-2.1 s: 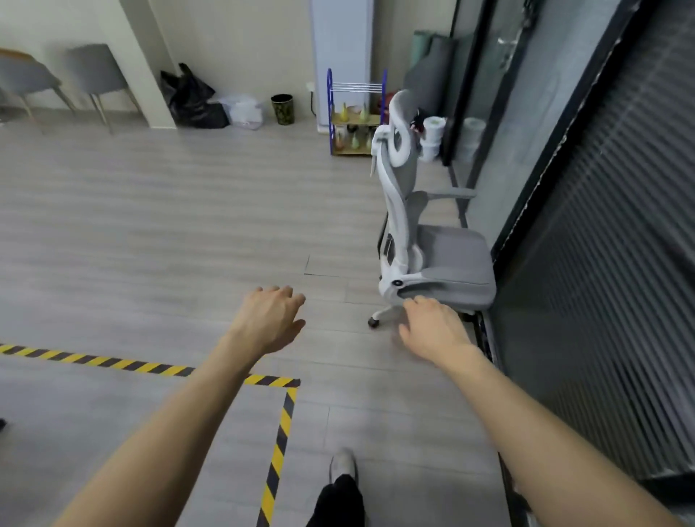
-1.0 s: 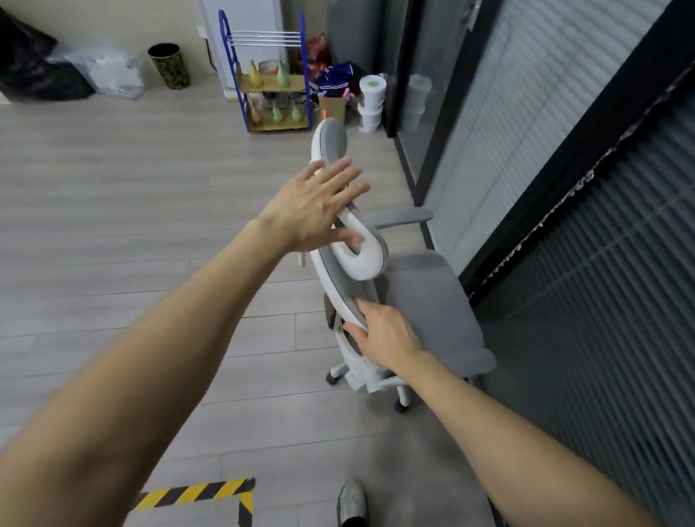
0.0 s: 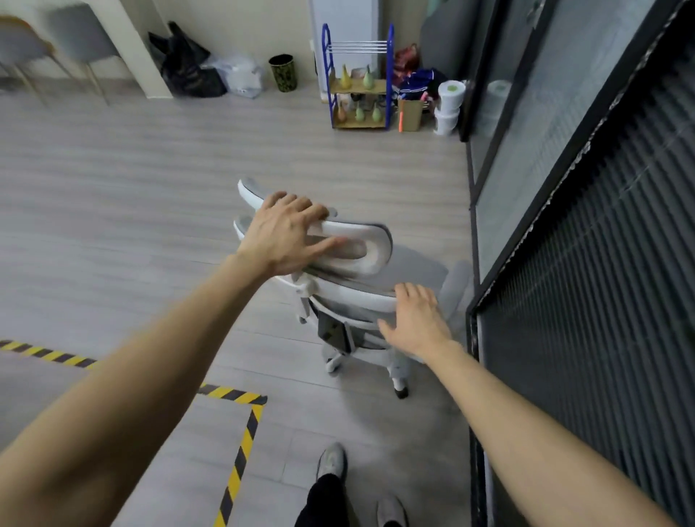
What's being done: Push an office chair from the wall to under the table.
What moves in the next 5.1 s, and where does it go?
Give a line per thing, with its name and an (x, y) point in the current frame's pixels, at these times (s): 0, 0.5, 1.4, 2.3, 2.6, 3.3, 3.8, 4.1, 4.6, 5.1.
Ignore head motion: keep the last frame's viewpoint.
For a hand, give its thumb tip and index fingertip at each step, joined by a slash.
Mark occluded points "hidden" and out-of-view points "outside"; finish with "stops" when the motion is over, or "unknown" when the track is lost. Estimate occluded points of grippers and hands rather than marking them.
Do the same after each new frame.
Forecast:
white and grey office chair: (358, 299) (262, 352) outside outside outside outside outside outside (24, 392) (24, 392)
left hand: (342, 236)/(320, 218) (238, 298)/(203, 294) outside outside outside outside outside outside outside unknown
right hand: (379, 318)/(396, 294) (310, 346)/(346, 321) (30, 472)/(52, 424) outside outside outside outside outside outside outside

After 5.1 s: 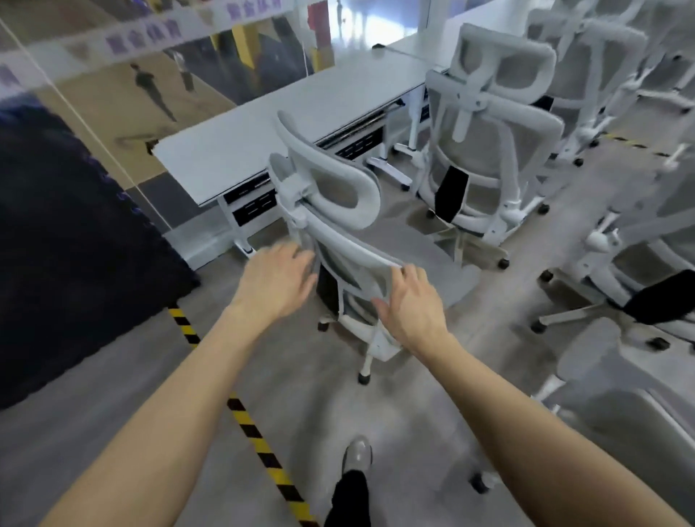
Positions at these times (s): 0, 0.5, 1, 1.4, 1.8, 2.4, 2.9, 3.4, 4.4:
white and grey office chair: (364, 261) (365, 265) (364, 292) (361, 323) (345, 303) (330, 244) (329, 238) (328, 239) (317, 240)
left hand: (316, 273)/(308, 257) (328, 173)/(323, 151) (368, 213)/(347, 192) (372, 259)/(331, 234) (367, 208)/(329, 207) (344, 134)/(314, 137) (352, 118)/(322, 121) (346, 116)/(321, 120) (333, 114)/(313, 117)
right hand: (376, 297)/(395, 286) (362, 261)/(375, 257) (417, 289)/(424, 277) (427, 318)/(448, 301) (419, 259)/(432, 244) (381, 191)/(396, 173) (383, 163)/(392, 151) (380, 159)/(387, 145) (371, 157)/(377, 145)

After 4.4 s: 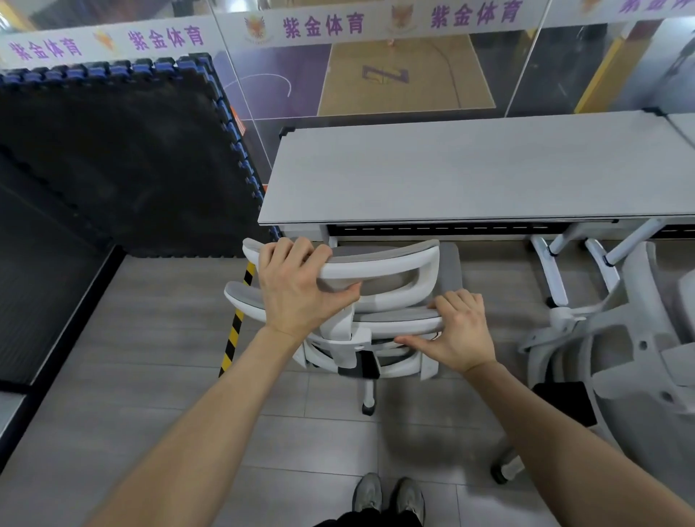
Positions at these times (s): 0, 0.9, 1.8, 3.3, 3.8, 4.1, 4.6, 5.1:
white and grey office chair: (353, 321) (354, 316) (369, 311) stops
white and grey office chair: (630, 375) (630, 375) (639, 423) (615, 355) (630, 322) (656, 326) (679, 336) (691, 320)
left hand: (355, 268)/(321, 260) (420, 272)/(406, 252) outside outside outside outside outside outside
right hand: (400, 334)/(436, 316) (453, 327)/(469, 315) outside outside outside outside outside outside

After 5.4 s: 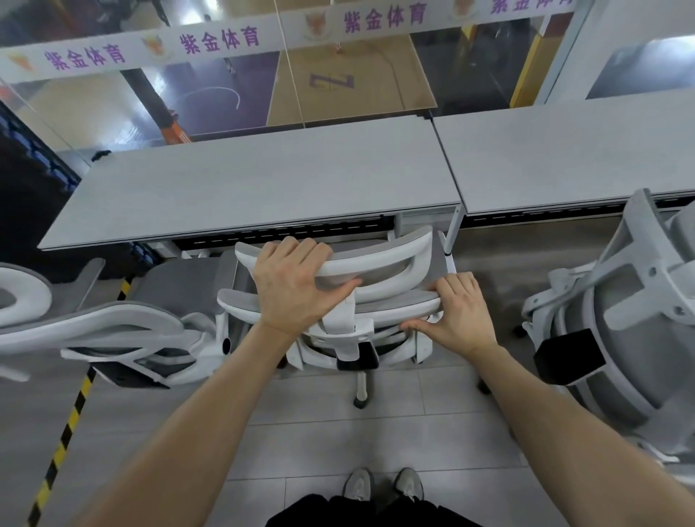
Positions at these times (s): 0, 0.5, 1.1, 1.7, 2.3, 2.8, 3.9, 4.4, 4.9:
white and grey office chair: (119, 328) (119, 328) (64, 329) (48, 334) (21, 335) outside hidden hidden hidden
white and grey office chair: (347, 310) (343, 309) (368, 303) (380, 304) (379, 303) (374, 300) stops
white and grey office chair: (630, 326) (630, 326) (630, 326) (630, 326) (630, 326) (630, 326) outside outside (683, 354)
left hand: (357, 267)/(321, 261) (316, 262)/(305, 230) (131, 317)/(128, 291) (119, 319)/(138, 291) (122, 317)/(136, 290) (169, 220)/(172, 205) outside outside outside
right hand: (401, 322)/(434, 298) (411, 283)/(428, 270) (217, 327)/(233, 295) (238, 308)/(254, 301) (238, 312)/(252, 301) (205, 237)/(229, 228) outside outside outside

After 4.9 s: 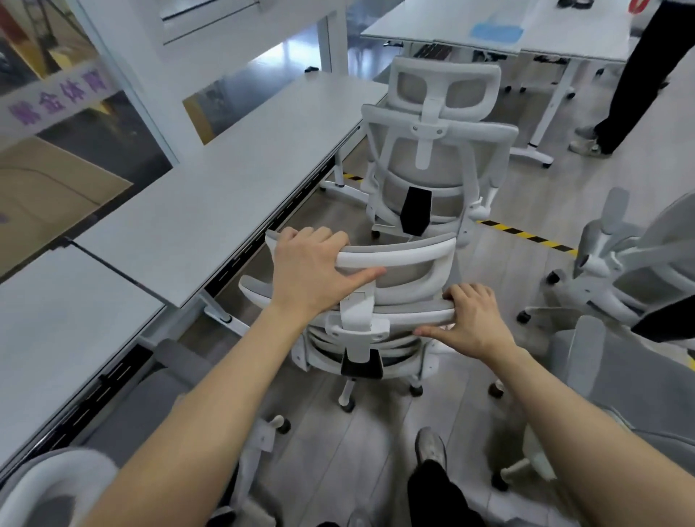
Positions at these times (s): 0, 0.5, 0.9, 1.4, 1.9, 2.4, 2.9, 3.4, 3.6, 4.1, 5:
white and grey office chair: (358, 315) (341, 296) (338, 294) (344, 290) (328, 279) (322, 277) (322, 276) (322, 277) (321, 276) (321, 273) (324, 270)
left hand: (382, 266)/(337, 259) (372, 228)/(331, 231) (361, 229)/(331, 214) (366, 215)/(337, 205) (356, 206)/(323, 189) (344, 197)/(316, 185) (349, 194)/(321, 181) (348, 192)/(320, 178) (347, 192)/(319, 176) (351, 189)/(323, 175) (380, 134)/(364, 126)
right hand: (416, 329)/(447, 306) (409, 274)/(419, 247) (406, 261)/(408, 235) (408, 249)/(403, 223) (390, 218)/(379, 201) (380, 211)/(371, 194) (381, 209)/(371, 192) (381, 208)/(371, 190) (380, 205)/(371, 189) (382, 203)/(372, 187) (413, 158)/(412, 152)

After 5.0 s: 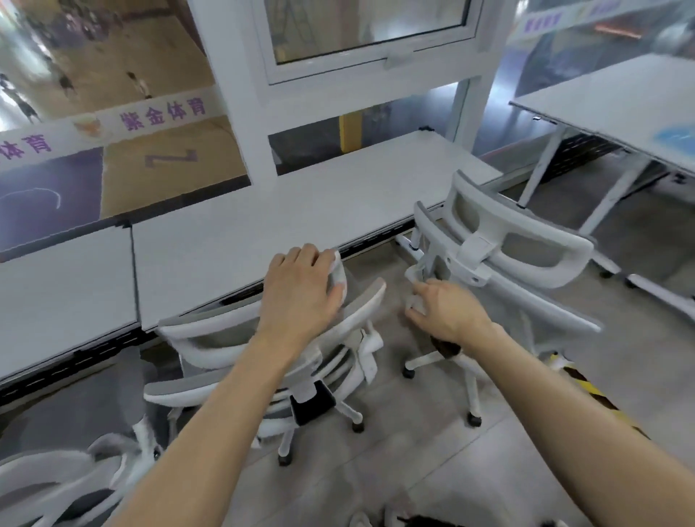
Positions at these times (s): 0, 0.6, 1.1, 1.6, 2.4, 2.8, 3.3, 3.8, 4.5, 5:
white and grey office chair: (282, 364) (292, 351) stops
white and grey office chair: (489, 288) (500, 293) (521, 296) (541, 313) (542, 272) (526, 253) (526, 241) (537, 239) stops
left hand: (338, 281)/(327, 263) (536, 232)/(509, 202) (538, 239)/(502, 223) (584, 275)/(554, 249) (590, 238)/(545, 232) (574, 215)/(534, 208) (569, 202)/(533, 197) (574, 207)/(548, 191) (574, 204)/(548, 193) (578, 203)/(549, 192)
right hand: (407, 306)/(417, 295) (542, 305)/(573, 313) (547, 307)/(570, 323) (610, 325)/(633, 321) (593, 281)/(616, 265) (582, 254)/(585, 233) (573, 242)/(575, 223) (577, 229)/(568, 213) stops

